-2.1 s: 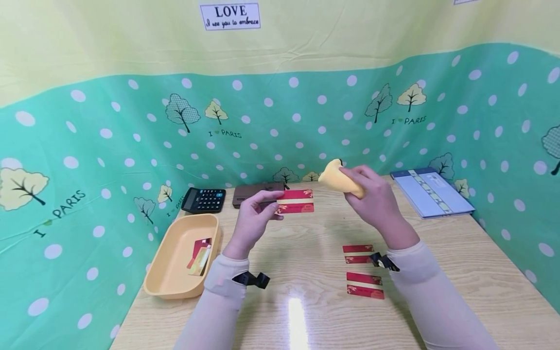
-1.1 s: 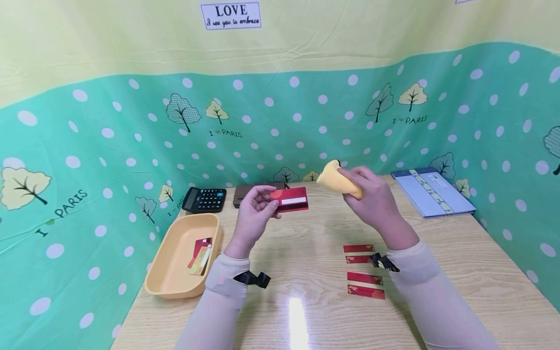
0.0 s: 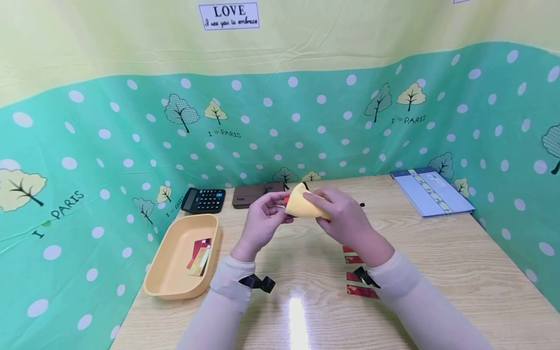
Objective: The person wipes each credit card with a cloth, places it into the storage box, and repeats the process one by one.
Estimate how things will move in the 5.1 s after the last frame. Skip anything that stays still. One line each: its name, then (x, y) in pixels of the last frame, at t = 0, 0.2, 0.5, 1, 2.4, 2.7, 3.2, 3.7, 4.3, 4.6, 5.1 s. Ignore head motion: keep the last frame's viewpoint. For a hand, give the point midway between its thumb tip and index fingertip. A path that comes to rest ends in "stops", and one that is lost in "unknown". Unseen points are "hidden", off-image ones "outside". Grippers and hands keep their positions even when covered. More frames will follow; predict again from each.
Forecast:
yellow cloth: (304, 203) (311, 197) (311, 197) (316, 193) (320, 191) (330, 183) (345, 176) (355, 171) (364, 168) (366, 167) (370, 167)
red credit card with gold stripe: (288, 201) (297, 205) (297, 205) (296, 202) (295, 201) (294, 199) (291, 199) (288, 198) (272, 199) (259, 203) (229, 212)
left hand: (285, 204) (283, 202) (283, 201) (280, 200) (278, 199) (277, 198) (273, 198) (270, 198) (254, 202) (241, 206) (211, 216)
right hand: (309, 205) (316, 199) (316, 199) (320, 196) (325, 192) (336, 185) (352, 177) (361, 172) (369, 170) (372, 169) (375, 168)

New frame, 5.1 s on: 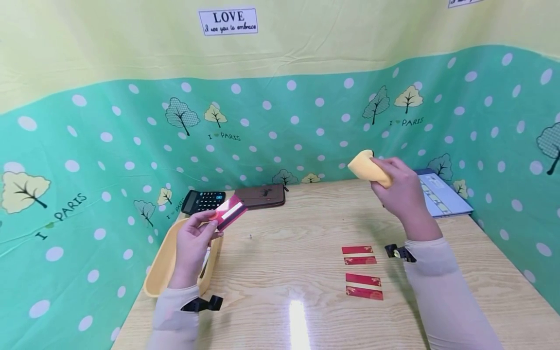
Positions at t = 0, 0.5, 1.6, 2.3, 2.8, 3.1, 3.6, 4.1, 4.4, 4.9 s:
yellow cloth: (367, 168) (371, 168) (370, 167) (374, 165) (381, 164) (383, 163) (388, 163) (391, 163) (393, 163) (399, 163)
red credit card with gold stripe: (228, 213) (201, 224) (195, 241) (202, 251) stops
left hand: (211, 218) (182, 230) (180, 243) (183, 240) (197, 231) (214, 226) (249, 222) (283, 226) (301, 233) (327, 244)
right hand: (373, 169) (375, 168) (374, 169) (378, 167) (386, 165) (388, 164) (392, 163) (393, 163) (396, 163) (402, 162)

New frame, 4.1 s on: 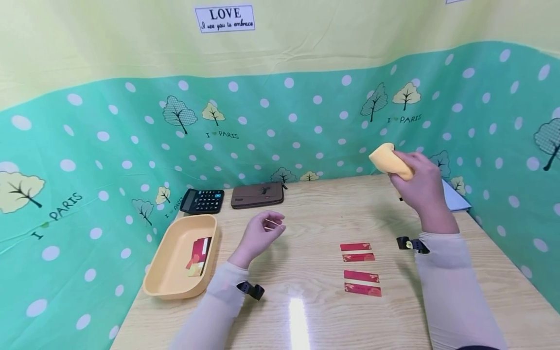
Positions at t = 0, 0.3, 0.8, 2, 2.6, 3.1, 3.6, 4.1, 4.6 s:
yellow cloth: (389, 160) (391, 160) (397, 160) (397, 162) (397, 163) (395, 164) (385, 164) (367, 167) (349, 172)
red credit card with gold stripe: (358, 252) (358, 252) (358, 252) (359, 252) (356, 251) (349, 246) (320, 227) (287, 207) (287, 204)
left hand: (281, 224) (300, 231) (326, 242) (348, 254) (345, 255) (336, 243) (307, 223) (272, 204) (271, 201)
right hand: (391, 161) (394, 161) (400, 159) (400, 161) (399, 162) (397, 163) (387, 164) (369, 167) (353, 173)

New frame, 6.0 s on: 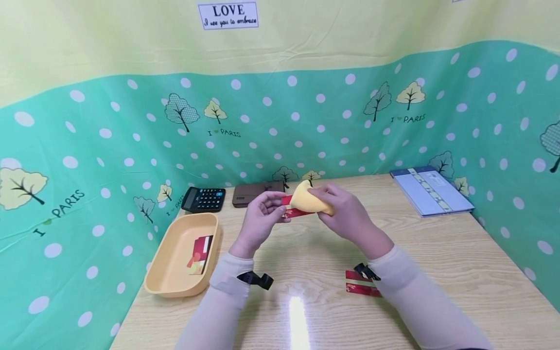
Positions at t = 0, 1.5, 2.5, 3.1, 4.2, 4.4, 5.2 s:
yellow cloth: (308, 199) (305, 202) (325, 187) (330, 184) (329, 184) (326, 185) (316, 192)
left hand: (282, 202) (281, 202) (272, 199) (268, 198) (270, 200) stops
right hand: (312, 202) (309, 204) (329, 189) (334, 186) (332, 186) (331, 187) (321, 195)

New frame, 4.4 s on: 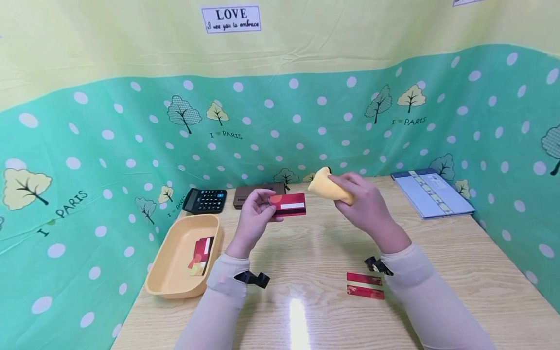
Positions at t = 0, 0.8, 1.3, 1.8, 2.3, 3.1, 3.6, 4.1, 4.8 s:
yellow cloth: (327, 187) (316, 194) (310, 200) (310, 202) (303, 205) (305, 205) (324, 191) (338, 181) (349, 176)
red credit card with gold stripe: (288, 205) (292, 205) (296, 208) (291, 205) (287, 202) (287, 203) (290, 203) (285, 200) (278, 195)
right hand: (331, 188) (321, 196) (314, 203) (313, 204) (308, 208) (310, 207) (328, 193) (342, 182) (354, 176)

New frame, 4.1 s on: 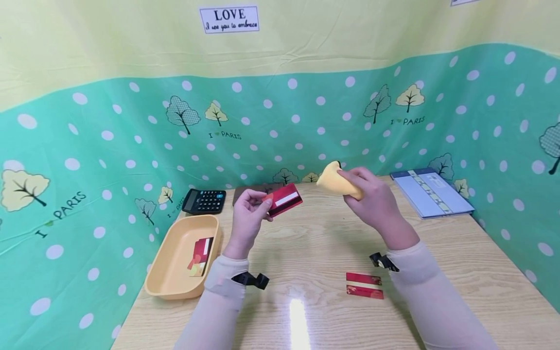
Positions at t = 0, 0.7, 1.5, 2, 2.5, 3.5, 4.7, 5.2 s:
yellow cloth: (337, 181) (348, 175) (354, 172) (355, 172) (356, 172) (355, 172) (355, 172) (361, 170)
red credit card with gold stripe: (283, 200) (277, 196) (257, 202) (240, 209) (211, 216) (185, 231) (201, 253) (201, 253)
left hand: (265, 199) (261, 197) (238, 202) (220, 210) (194, 220) (169, 236) (180, 244) (194, 230)
right hand: (341, 182) (353, 176) (359, 173) (360, 173) (361, 173) (360, 173) (360, 173) (366, 170)

